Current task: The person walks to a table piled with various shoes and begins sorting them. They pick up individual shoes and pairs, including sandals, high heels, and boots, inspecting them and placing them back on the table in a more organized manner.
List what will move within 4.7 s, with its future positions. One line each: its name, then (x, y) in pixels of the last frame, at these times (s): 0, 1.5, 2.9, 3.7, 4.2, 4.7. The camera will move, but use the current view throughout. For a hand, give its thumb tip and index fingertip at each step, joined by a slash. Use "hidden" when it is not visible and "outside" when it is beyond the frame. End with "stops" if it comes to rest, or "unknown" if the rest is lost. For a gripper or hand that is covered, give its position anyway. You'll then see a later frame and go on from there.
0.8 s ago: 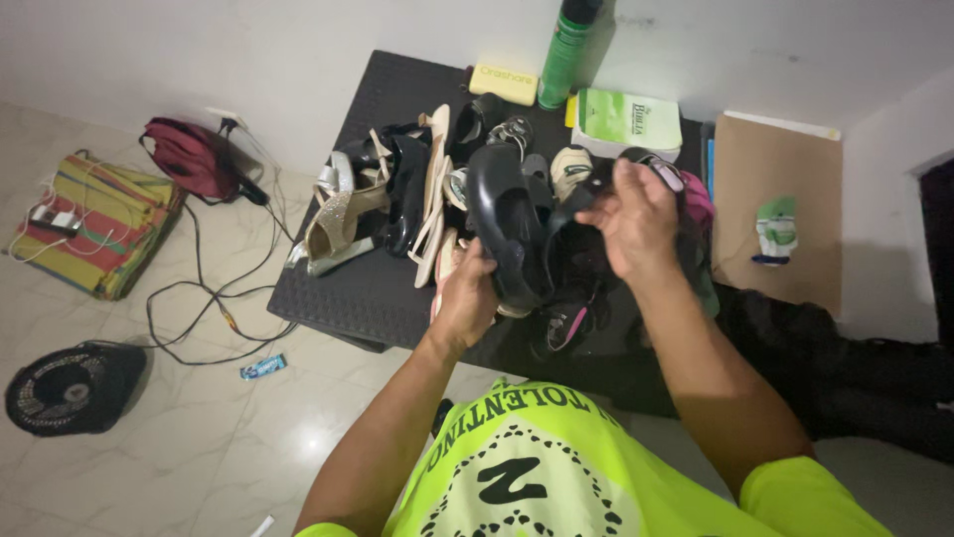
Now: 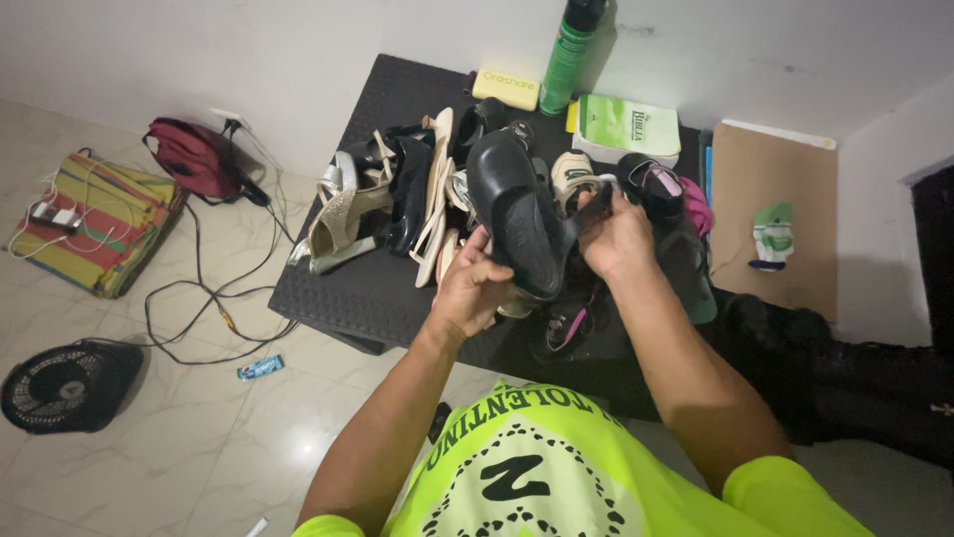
black Mary Jane shoe: (516, 212) (543, 179) (569, 199) (562, 192) (546, 200) (516, 184)
left hand: (504, 273)/(508, 217) (477, 186)/(520, 187) (519, 283)/(529, 263) (398, 190)/(460, 175) (521, 263)/(517, 214) (514, 246)/(502, 221)
right hand: (615, 188)/(606, 187) (531, 215)/(532, 208) (573, 217)/(581, 212) (557, 191)/(565, 165) (552, 215)/(558, 200) (581, 205)/(596, 161)

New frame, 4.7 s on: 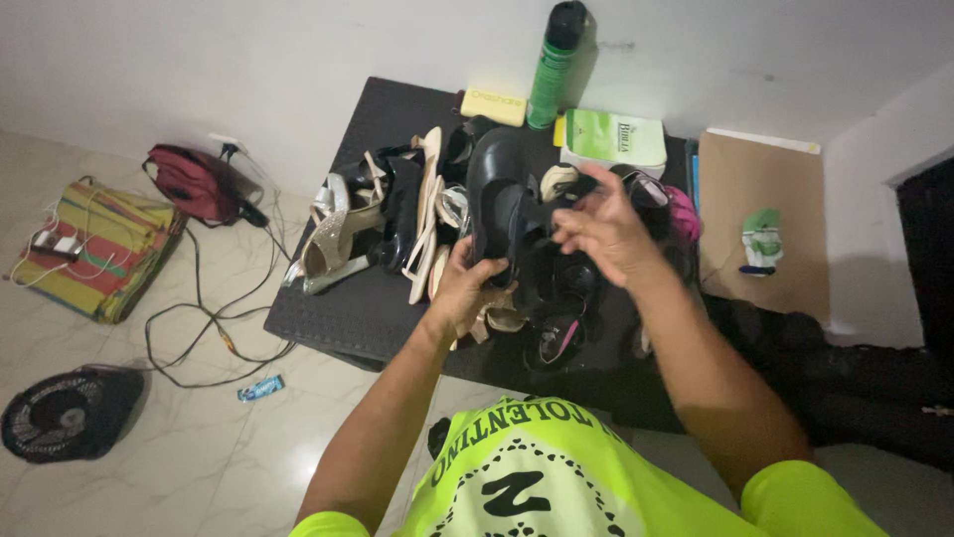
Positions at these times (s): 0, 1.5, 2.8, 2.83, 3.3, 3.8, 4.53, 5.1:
black Mary Jane shoe: (502, 201) (519, 226) (502, 206) (497, 205) (467, 235) (474, 230) (451, 200) (426, 223)
black Mary Jane shoe: hidden hidden hidden hidden (530, 245) (529, 211) (505, 197) (479, 200)
left hand: (503, 262)/(491, 238) (489, 238)/(502, 229) (512, 252)/(482, 228) (505, 254)/(478, 230) (479, 279)/(467, 254) (482, 278)/(461, 254) (466, 263)/(439, 225) (444, 269)/(432, 257)
right hand: (566, 220)/(580, 177) (548, 242)/(558, 223) (549, 230)/(553, 221) (550, 235)/(556, 227) (542, 293)/(559, 274) (536, 266)/(557, 247) (520, 254)/(525, 238) (510, 252)/(503, 233)

